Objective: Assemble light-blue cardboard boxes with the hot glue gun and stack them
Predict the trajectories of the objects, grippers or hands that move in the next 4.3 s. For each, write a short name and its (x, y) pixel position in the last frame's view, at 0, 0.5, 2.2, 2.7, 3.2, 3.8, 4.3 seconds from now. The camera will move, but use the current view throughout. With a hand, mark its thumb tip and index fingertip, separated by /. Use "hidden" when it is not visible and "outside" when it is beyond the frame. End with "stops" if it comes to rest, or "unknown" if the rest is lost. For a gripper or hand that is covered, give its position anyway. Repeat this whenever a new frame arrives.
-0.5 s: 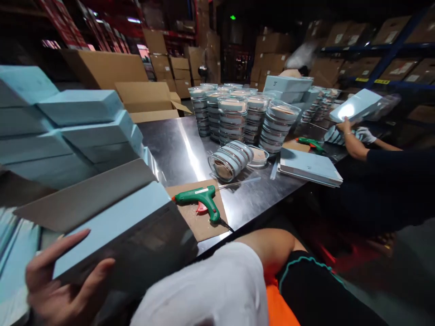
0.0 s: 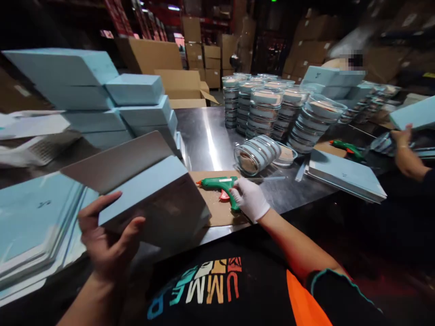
green hot glue gun: (224, 187) (231, 181) (233, 190) (227, 186) stops
light-blue cardboard box: hidden (158, 204) (179, 208) (187, 195) (176, 209) (187, 223) (83, 133)
right hand: (230, 188)/(230, 191) (231, 194)/(231, 192) (233, 172)/(235, 180) (211, 181)/(210, 164) (210, 203)/(195, 195) (195, 236)/(186, 189) (247, 165)/(253, 157)

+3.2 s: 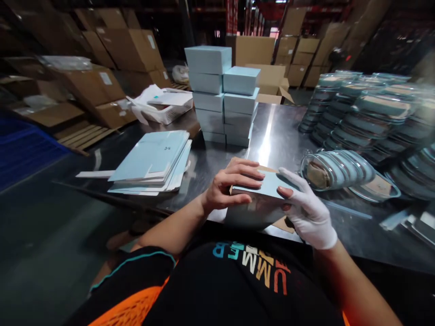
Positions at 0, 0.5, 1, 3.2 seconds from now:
light-blue cardboard box: (257, 195) (264, 212) (214, 113) (265, 187)
pair of lidded glass containers: (322, 170) (322, 170) (321, 171) (309, 157)
left hand: (251, 205)/(262, 189) (250, 215)/(267, 196) (206, 153)/(182, 145) (244, 200)/(232, 176)
right hand: (283, 205)/(277, 191) (264, 227)/(282, 183) (316, 183)/(327, 177) (328, 163)/(351, 121)

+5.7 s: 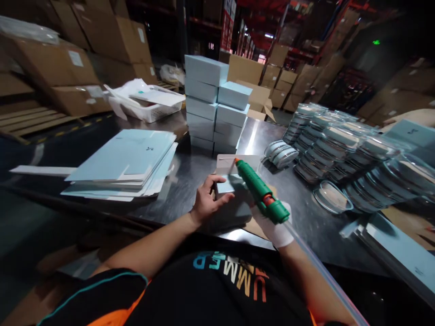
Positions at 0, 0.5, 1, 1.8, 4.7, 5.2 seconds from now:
green hot glue gun: hidden (273, 196) (266, 226) (266, 226) hidden hidden
light-blue cardboard box: (232, 192) (232, 199) (241, 197) (235, 197) hidden (249, 79)
left hand: (232, 193)/(223, 182) (224, 182)/(215, 177) (235, 191)/(225, 181) (231, 200)/(236, 195) unknown

